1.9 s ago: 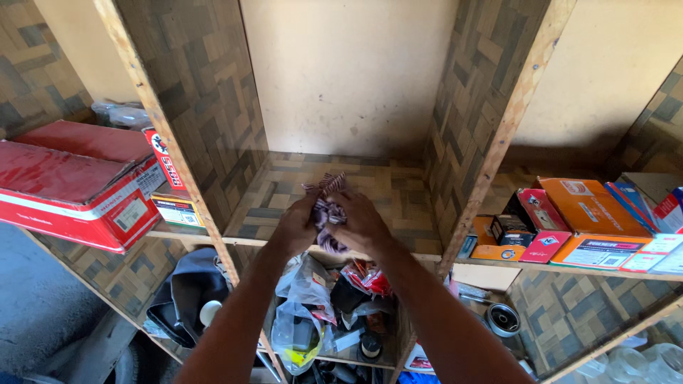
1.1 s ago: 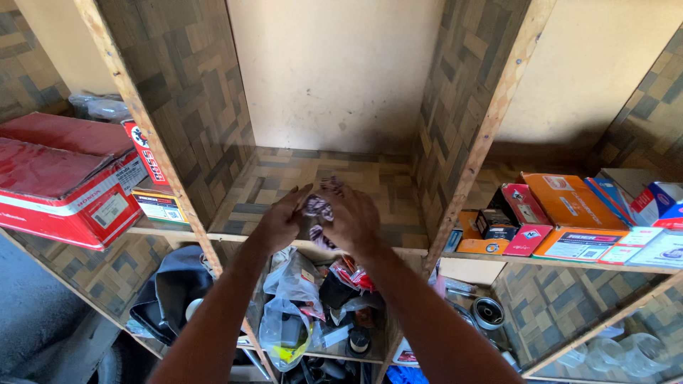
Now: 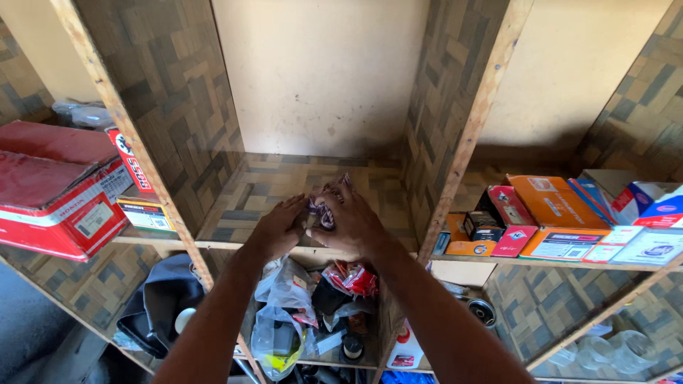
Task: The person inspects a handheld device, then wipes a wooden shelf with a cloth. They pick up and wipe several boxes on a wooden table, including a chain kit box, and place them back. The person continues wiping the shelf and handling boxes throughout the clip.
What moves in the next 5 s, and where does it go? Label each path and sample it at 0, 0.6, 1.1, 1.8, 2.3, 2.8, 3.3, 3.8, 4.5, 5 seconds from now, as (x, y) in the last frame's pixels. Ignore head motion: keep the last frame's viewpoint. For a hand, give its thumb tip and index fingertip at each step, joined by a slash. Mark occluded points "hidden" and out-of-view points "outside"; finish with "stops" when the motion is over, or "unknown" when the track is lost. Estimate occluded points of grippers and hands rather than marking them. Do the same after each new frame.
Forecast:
maroon and white striped cloth: (323, 211) (324, 203) (342, 191) (331, 170) (325, 162) (286, 165) (280, 184) (335, 161) (295, 157) (259, 178)
left hand: (301, 222)/(305, 197) (301, 216)/(297, 196) (284, 208)/(271, 185) (270, 195)/(255, 176) (269, 189)/(252, 173) (266, 190)/(252, 171) (266, 192)/(256, 173) (269, 191)/(257, 171) (267, 188)/(254, 171) (258, 194)/(249, 165)
right hand: (313, 238)/(320, 198) (322, 221)/(333, 193) (330, 208)/(342, 181) (322, 188)/(334, 166) (318, 175)/(325, 154) (288, 187)/(285, 160) (286, 203)/(284, 179) (326, 178)/(337, 156) (296, 167)/(303, 148) (261, 197)/(259, 156)

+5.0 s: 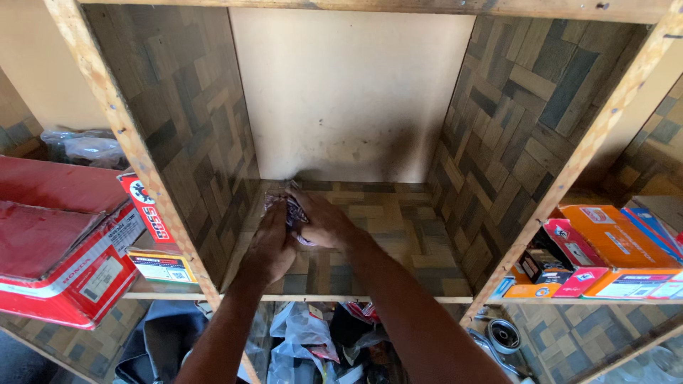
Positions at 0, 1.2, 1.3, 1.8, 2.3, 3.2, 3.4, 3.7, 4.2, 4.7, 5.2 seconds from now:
maroon and white striped cloth: (291, 212) (310, 191) (304, 191) (267, 188) (269, 199) (280, 270) (276, 282) (278, 302) (276, 310) (261, 296) (304, 268)
left hand: (292, 231)/(280, 198) (277, 231)/(269, 196) (276, 230)/(270, 196) (271, 236)/(260, 195) (269, 216)/(252, 190) (272, 237)/(268, 225) (267, 251)/(263, 237) (266, 277)/(261, 255) (265, 291)/(256, 263) (265, 342)/(247, 283) (247, 357)/(233, 305)
right hand: (294, 233)/(290, 188) (317, 204)/(323, 186) (308, 200)/(314, 179) (269, 198)/(276, 176) (266, 204)/(254, 186) (261, 260)/(245, 242) (261, 272)/(252, 258) (259, 287)/(252, 274) (262, 303)/(255, 284) (266, 321)/(256, 281) (307, 280)/(309, 246)

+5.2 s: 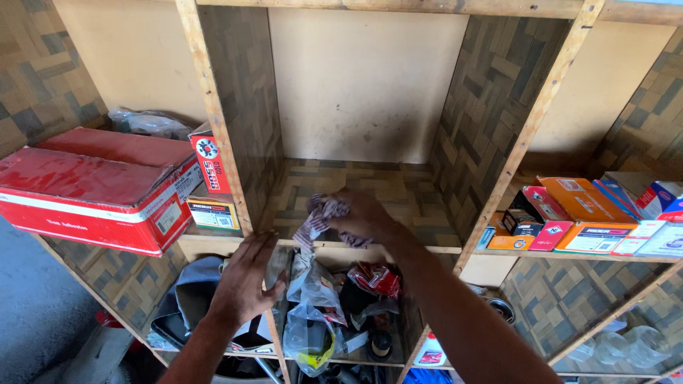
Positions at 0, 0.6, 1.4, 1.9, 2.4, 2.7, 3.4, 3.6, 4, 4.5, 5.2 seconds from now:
maroon and white striped cloth: (326, 217) (280, 230) (351, 218) (369, 214) (328, 211) (320, 211) (394, 209) (403, 204) (403, 201) (374, 197) (377, 202)
left hand: (283, 276)/(272, 236) (263, 273)/(272, 232) (350, 254)/(355, 220) (376, 249)/(379, 211) (319, 231)/(320, 202) (316, 227)/(310, 202) (379, 226)/(386, 203) (390, 227)/(394, 203) (380, 216)/(379, 185) (370, 202)/(365, 177) (385, 201)/(379, 195)
right hand: (328, 224)/(330, 200) (275, 245)/(271, 218) (360, 228)/(363, 207) (379, 222)/(392, 209) (323, 214)/(333, 214) (317, 223)/(325, 204) (396, 214)/(411, 191) (407, 213)/(424, 189) (408, 203)/(421, 183) (370, 209)/(378, 183) (368, 227)/(376, 205)

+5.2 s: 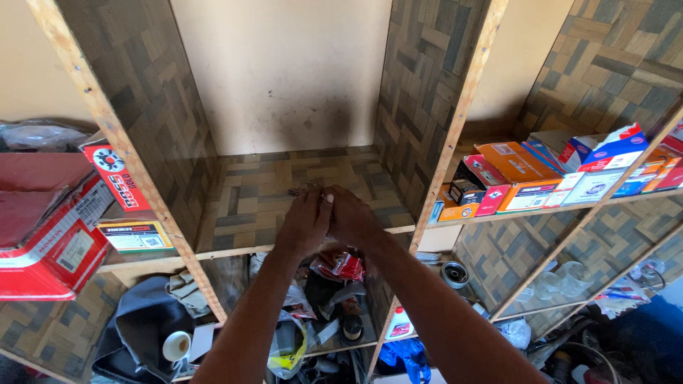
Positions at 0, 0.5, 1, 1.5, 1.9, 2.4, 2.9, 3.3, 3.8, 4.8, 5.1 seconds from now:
maroon and white striped cloth: (321, 196) (335, 214) (345, 229) (356, 251) (354, 291) outside outside outside outside outside outside
left hand: (329, 194)/(322, 189) (329, 239)/(332, 201) (333, 247)/(344, 219) (342, 267)/(350, 241) (337, 309)/(339, 279) outside outside outside outside outside outside
right hand: (315, 224)/(321, 199) (333, 225)/(339, 204) (343, 253)/(348, 222) (362, 272)/(352, 235) (356, 313)/(342, 277) outside outside outside outside outside outside

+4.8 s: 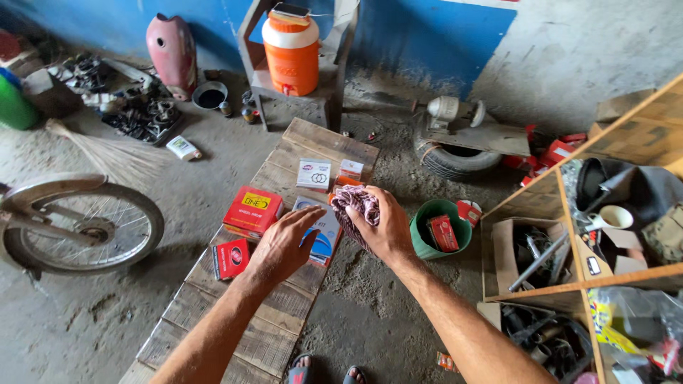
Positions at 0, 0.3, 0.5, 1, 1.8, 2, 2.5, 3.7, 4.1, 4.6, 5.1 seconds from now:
maroon and white striped cloth: (355, 208) (349, 211) (334, 208) (321, 210) (327, 237) (328, 234) (330, 235) (331, 241) (329, 241) (329, 238) (340, 216)
blue and white chain kit box stack: (318, 230) (318, 230) (318, 230) (318, 230) (318, 230) (318, 230) (318, 230) (315, 229) (313, 230) (307, 231) (307, 213)
left hand: (317, 234)/(323, 209) (306, 234)/(311, 209) (295, 228)/(298, 202) (272, 224)/(276, 199) (280, 241)/(281, 220) (286, 241)/(284, 219) (302, 234)/(292, 214) (306, 229)/(292, 220) (299, 225)/(294, 226) (290, 231)/(290, 232) (283, 212)/(297, 204)
right hand: (350, 209)/(366, 190) (342, 212)/(359, 193) (327, 210)/(348, 189) (313, 209)/(332, 195) (326, 232)/(340, 225) (326, 231)/(339, 223) (326, 235)/(347, 224) (321, 246)/(352, 233) (320, 246)/(341, 230) (319, 244)/(342, 225) (330, 225)/(344, 203)

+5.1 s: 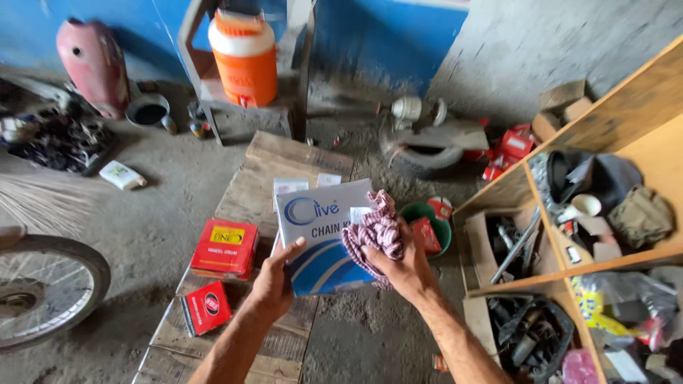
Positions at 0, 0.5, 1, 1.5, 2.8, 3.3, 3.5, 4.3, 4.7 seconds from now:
maroon and white striped cloth: (375, 235) (423, 238) (425, 244) (378, 226) (282, 222) (280, 225) (278, 241) (264, 260) (278, 244)
blue and white chain kit box stack: (330, 237) (361, 248) (354, 257) (316, 243) (289, 273) (290, 292) (297, 288) (327, 274) (314, 298)
left hand: (301, 241)/(308, 226) (313, 241)/(353, 237) (302, 250)/(342, 236) (266, 240)/(315, 227) (251, 229)/(300, 224) (248, 236)/(305, 232) (232, 233)/(299, 233) (262, 248)/(310, 242) (255, 248)/(313, 249)
right hand: (365, 249)/(374, 218) (420, 241)/(424, 205) (421, 249)/(438, 206) (375, 247)/(401, 213) (281, 238)/(292, 191) (255, 263)/(291, 198) (239, 280)/(263, 216) (239, 320)/(302, 210) (264, 295)/(283, 240)

